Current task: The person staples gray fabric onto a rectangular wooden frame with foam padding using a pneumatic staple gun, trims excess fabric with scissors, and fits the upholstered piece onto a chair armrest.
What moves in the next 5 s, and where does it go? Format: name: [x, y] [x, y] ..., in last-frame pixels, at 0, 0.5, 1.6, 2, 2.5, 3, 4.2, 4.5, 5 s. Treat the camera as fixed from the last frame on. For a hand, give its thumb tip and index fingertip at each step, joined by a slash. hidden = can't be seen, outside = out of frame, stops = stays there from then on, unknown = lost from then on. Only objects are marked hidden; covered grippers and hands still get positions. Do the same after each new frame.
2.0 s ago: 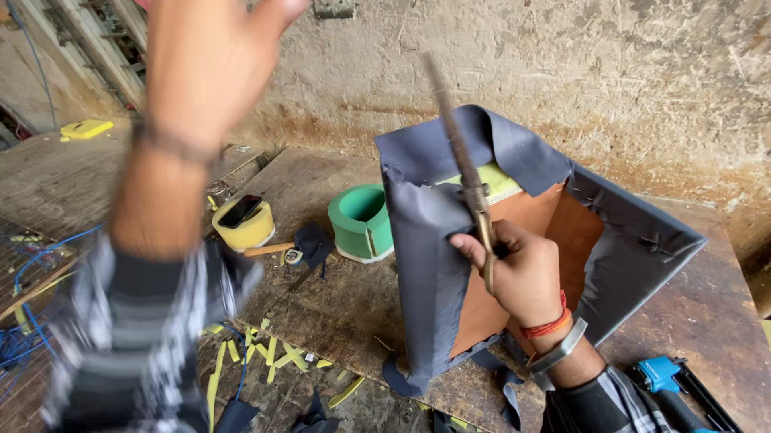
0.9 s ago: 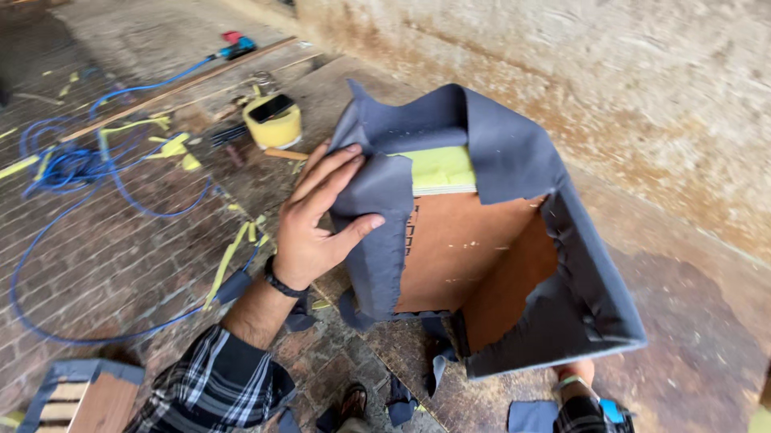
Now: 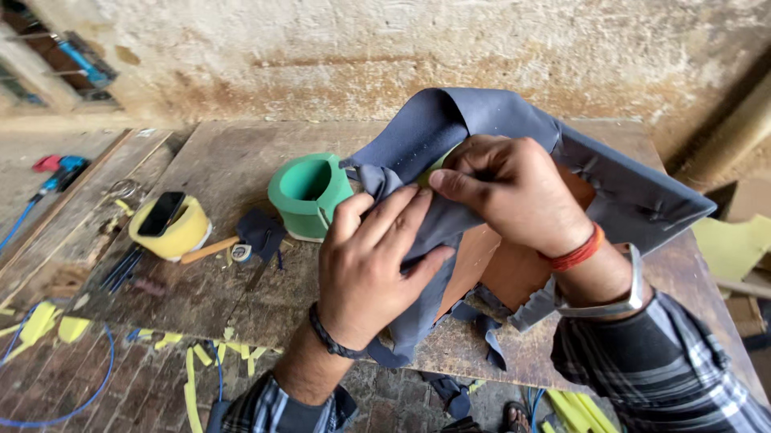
wooden frame upholstered in gray fabric: [506, 229] [500, 230] [512, 235] [506, 222] [542, 183] [546, 194] [590, 188] [568, 197] [558, 211]
blue pneumatic staple gun: [632, 280] [632, 280] [632, 280] [662, 316] [618, 286] [547, 258] [720, 286] [651, 275] [636, 297]
left hand: [448, 248]/[429, 188] [456, 236]/[454, 195] [463, 227]/[455, 202] [431, 197]/[427, 179] [455, 172]/[456, 143] [474, 191]/[475, 161] [498, 189]/[457, 144] [452, 196]/[429, 181] [416, 220]/[412, 195]
right hand: [436, 180]/[444, 184] [465, 185]/[477, 193] [475, 222]/[463, 235] [623, 292]/[630, 296] [622, 303]/[642, 291] [570, 310]/[563, 280] [658, 298]/[675, 272] [633, 289]/[651, 256] [623, 207]/[615, 189]

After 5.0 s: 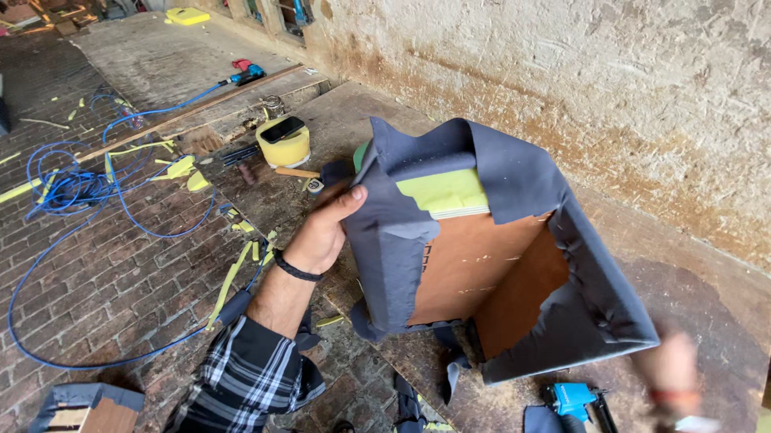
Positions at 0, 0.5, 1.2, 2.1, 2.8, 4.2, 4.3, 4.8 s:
wooden frame upholstered in gray fabric: [482, 253] [464, 270] [473, 257] [480, 261] [499, 235] [507, 238] [507, 244] [485, 245]
blue pneumatic staple gun: [581, 404] [581, 404] [581, 404] [581, 404] [581, 404] [581, 404] [581, 404] [585, 422]
left hand: [361, 191]/[382, 178] [367, 198]/[394, 179] [387, 203]/[407, 180] [404, 255]/[418, 202] [393, 224]/[419, 170] [432, 219]/[440, 150] [433, 219]/[445, 148] [411, 205]/[426, 138]
right hand: [623, 325]/[629, 305] [411, 176]/[406, 134] [461, 198]/[422, 163] [433, 300]/[419, 291] [463, 227]/[440, 250] [440, 230]/[424, 242] [435, 231]/[420, 245] outside/[579, 430]

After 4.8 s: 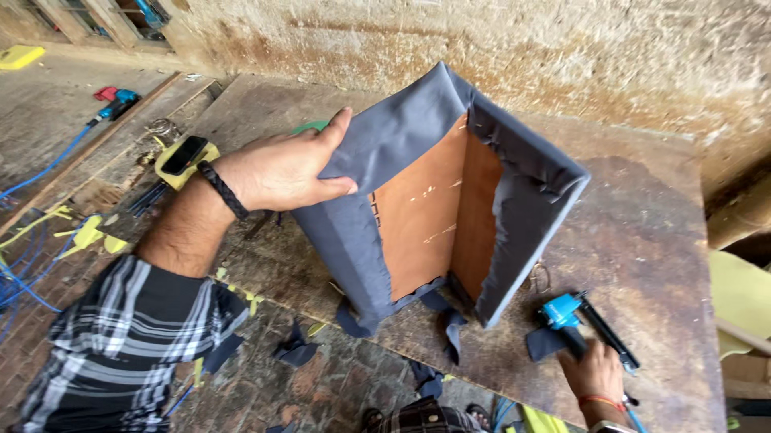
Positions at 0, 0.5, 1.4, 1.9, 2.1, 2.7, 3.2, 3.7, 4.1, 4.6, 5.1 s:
wooden frame upholstered in gray fabric: [440, 204] [440, 201] [439, 212] [453, 215] [448, 221] [465, 214] [485, 270] [482, 285] [489, 284] [489, 271] [491, 266]
blue pneumatic staple gun: [578, 325] [526, 332] [410, 263] [416, 283] [548, 332] [594, 319] [611, 299] stops
left hand: [348, 191]/[337, 109] [358, 195]/[349, 113] [357, 195]/[351, 119] [358, 178]/[365, 131] [367, 185]/[368, 126] [454, 194]/[448, 89] [469, 192]/[506, 205] [474, 212]/[510, 228] [491, 209]/[493, 233] [507, 195]/[481, 218] [530, 185]/[522, 206]
right hand: [549, 350]/[574, 332] [509, 358]/[519, 340] [400, 291]/[407, 271] [410, 317]/[410, 307] [516, 347]/[530, 331] [566, 325]/[595, 296] [508, 325]/[492, 312] [477, 316]/[538, 305] [499, 332]/[550, 293] [506, 295]/[478, 302] [519, 266]/[493, 246]

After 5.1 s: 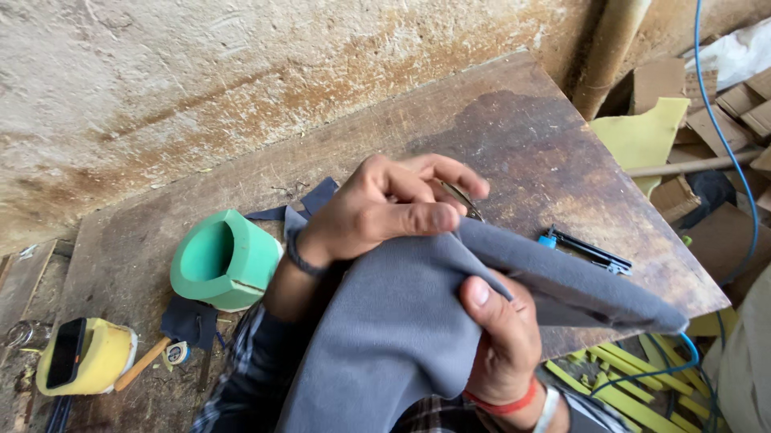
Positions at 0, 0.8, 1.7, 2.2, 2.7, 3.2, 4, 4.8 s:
wooden frame upholstered in gray fabric: [452, 313] [384, 237] [393, 268] [397, 284] [358, 274] [355, 259] [375, 279] [358, 259]
blue pneumatic staple gun: [578, 251] [578, 251] [578, 251] [578, 251] [558, 253] [511, 266] [470, 220] [504, 277]
left hand: [437, 213]/[441, 230] [373, 180]/[325, 119] [374, 208]/[311, 156] [385, 217]/[330, 143] [314, 190]/[252, 136] [325, 187]/[266, 125] [354, 247]/[286, 137] [322, 181]/[275, 130]
right hand: [477, 288]/[437, 274] [390, 213]/[351, 227] [394, 225]/[359, 251] [419, 285]/[413, 300] [537, 278]/[545, 235] [505, 289]/[493, 270] [433, 253]/[412, 236] [488, 300]/[468, 275]

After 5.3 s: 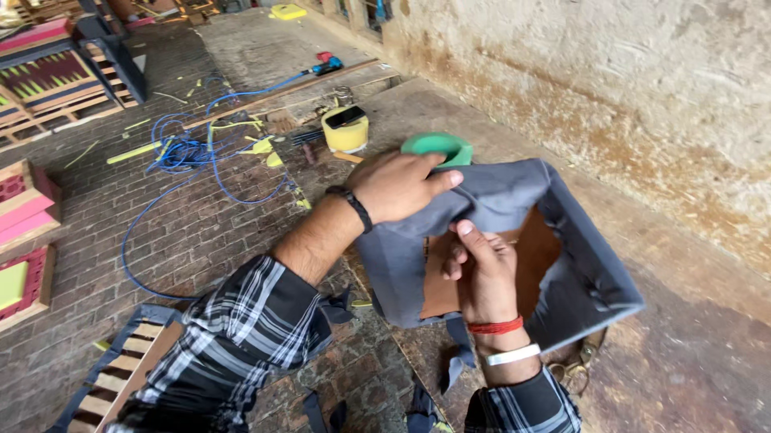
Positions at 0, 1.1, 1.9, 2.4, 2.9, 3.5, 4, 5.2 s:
wooden frame upholstered in gray fabric: [494, 253] [492, 247] [500, 236] [507, 255] [496, 264] [499, 272] [490, 276] [486, 254]
blue pneumatic staple gun: hidden hidden hidden hidden outside [527, 393] [565, 296] [525, 288]
left hand: [473, 177]/[451, 165] [449, 159]/[459, 169] [474, 202]/[466, 152] [480, 225]/[513, 154] [481, 235]/[520, 160] [480, 242]/[516, 167] [474, 238]/[519, 171] [457, 241]/[461, 259]
right hand: [465, 223]/[454, 229] [469, 227]/[457, 232] [473, 226]/[463, 236] [463, 243]/[449, 256] outside/[556, 420] [503, 410]/[524, 400] [530, 297]/[556, 276] [497, 292]/[516, 277]

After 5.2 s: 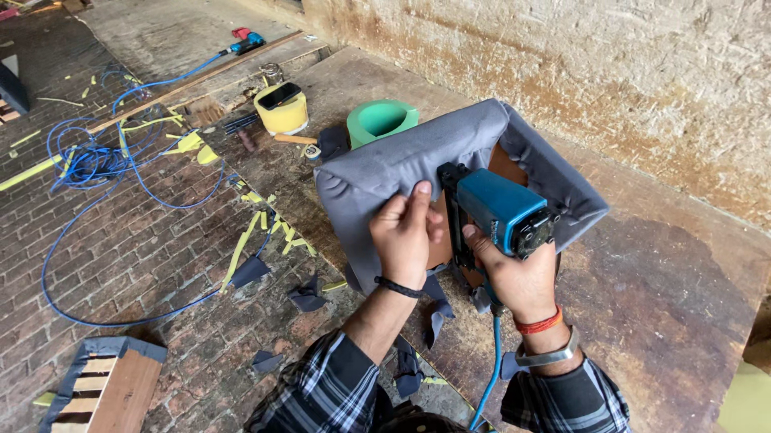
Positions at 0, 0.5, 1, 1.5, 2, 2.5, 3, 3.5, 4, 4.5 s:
wooden frame upholstered in gray fabric: [452, 198] [449, 196] [451, 197] [450, 200] [464, 213] [441, 201] [415, 221] [445, 276] [438, 267] [443, 273]
large brass-handled scissors: [543, 279] [543, 279] [543, 279] [543, 279] [543, 279] [543, 279] [543, 286] [542, 292] [542, 296] [463, 383]
blue pneumatic staple gun: [496, 214] [462, 222] [437, 237] [512, 273] [554, 356] [530, 342] [494, 322] stops
left hand: [423, 191]/[429, 208] [410, 196]/[421, 208] [404, 202]/[414, 208] [414, 195]/[418, 201] [393, 215]/[373, 182] [369, 195]/[345, 148] [341, 258]/[346, 260] [384, 333]/[382, 362] [380, 336]/[390, 313] [393, 339]/[392, 338]
right hand: [468, 229]/[483, 213] [443, 243]/[449, 239] [444, 260]/[452, 233] [491, 293]/[498, 282] [536, 372]/[556, 341] [480, 255]/[505, 230] [416, 183]/[395, 151] [482, 285]/[486, 272] [520, 314]/[534, 311] [456, 422]/[480, 417]

